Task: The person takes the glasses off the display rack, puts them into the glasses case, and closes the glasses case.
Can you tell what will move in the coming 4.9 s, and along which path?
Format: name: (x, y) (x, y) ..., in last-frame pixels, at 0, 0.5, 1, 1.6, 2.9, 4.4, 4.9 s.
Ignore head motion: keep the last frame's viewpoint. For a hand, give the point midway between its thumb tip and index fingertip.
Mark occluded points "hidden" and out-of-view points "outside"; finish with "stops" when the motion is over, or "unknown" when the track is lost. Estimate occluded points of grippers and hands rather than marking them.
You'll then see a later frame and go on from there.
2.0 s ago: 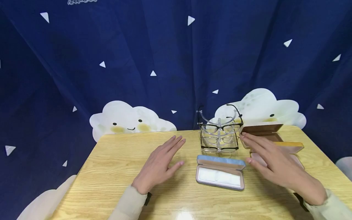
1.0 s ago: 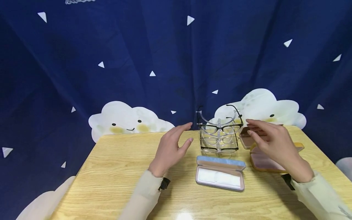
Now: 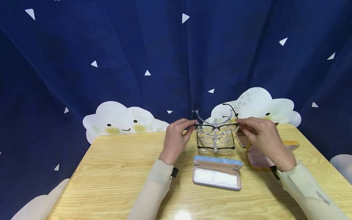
black-framed glasses: (216, 127) (217, 127) (217, 127) (217, 134) (211, 144) stops
left hand: (197, 124) (197, 123) (196, 122) (193, 128) (185, 135) (187, 139) (187, 138)
right hand: (241, 124) (241, 123) (243, 123) (244, 127) (244, 141) (245, 147) (244, 147)

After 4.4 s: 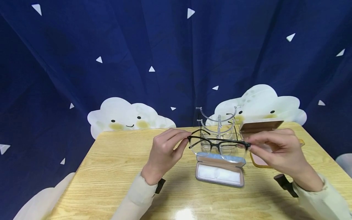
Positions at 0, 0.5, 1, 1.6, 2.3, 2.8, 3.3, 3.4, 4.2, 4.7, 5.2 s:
black-framed glasses: (216, 145) (215, 144) (214, 143) (213, 142) (215, 145) (215, 146) (214, 148) (215, 150) (220, 154) (221, 163) (220, 170)
left hand: (191, 136) (191, 135) (189, 134) (189, 135) (192, 141) (192, 144) (193, 145) (194, 145) (199, 151) (199, 160) (199, 165)
right hand: (250, 145) (249, 144) (246, 142) (242, 141) (244, 142) (242, 144) (241, 148) (241, 149) (246, 153) (247, 160) (244, 168)

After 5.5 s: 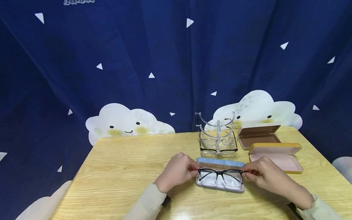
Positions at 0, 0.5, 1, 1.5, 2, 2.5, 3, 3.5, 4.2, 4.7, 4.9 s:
left hand: (200, 171) (201, 170) (201, 171) (202, 171) (201, 175) (198, 174) (199, 162) (201, 158) (203, 163) (203, 167) (202, 169)
right hand: (243, 173) (243, 173) (243, 174) (242, 175) (242, 175) (242, 176) (247, 167) (242, 163) (240, 167) (242, 170) (242, 172)

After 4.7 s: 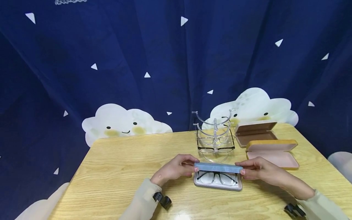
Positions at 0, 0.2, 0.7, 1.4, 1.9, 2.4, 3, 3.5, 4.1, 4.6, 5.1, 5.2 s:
left hand: (201, 166) (200, 168) (200, 171) (201, 177) (193, 154) (195, 138) (199, 139) (200, 138) (200, 133) (200, 132) (199, 135) (198, 135)
right hand: (239, 168) (239, 169) (240, 173) (238, 176) (240, 159) (242, 138) (237, 137) (237, 136) (240, 133) (244, 132) (247, 135) (247, 137)

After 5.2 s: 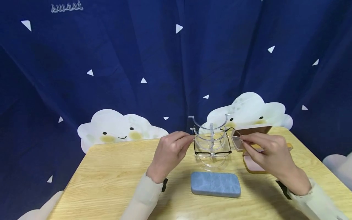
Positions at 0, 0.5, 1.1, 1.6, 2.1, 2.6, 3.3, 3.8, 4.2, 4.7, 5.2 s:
thin silver-framed glasses: (217, 141) (216, 148) (217, 154) (219, 155) (217, 155) (219, 155) (218, 155) (218, 156) (218, 155) stops
left hand: (195, 139) (194, 142) (195, 145) stops
right hand: (243, 141) (243, 149) (249, 155) (248, 156) (248, 160) (253, 160) (254, 163) (254, 163) (253, 162) (252, 160) (248, 157)

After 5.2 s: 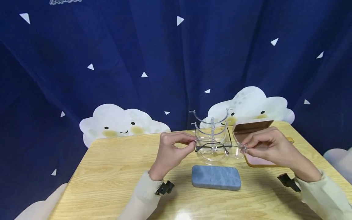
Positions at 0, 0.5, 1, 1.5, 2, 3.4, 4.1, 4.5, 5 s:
thin silver-framed glasses: (219, 147) (219, 147) (219, 147) (220, 148) (222, 153) (249, 147) (264, 148) (269, 149) (270, 151)
left hand: (196, 141) (195, 142) (197, 144) (197, 149) (199, 156) (222, 149) (237, 149) (242, 149) (246, 149)
right hand: (249, 152) (245, 151) (247, 150) (247, 150) (249, 152) (274, 146) (288, 145) (290, 147) (292, 150)

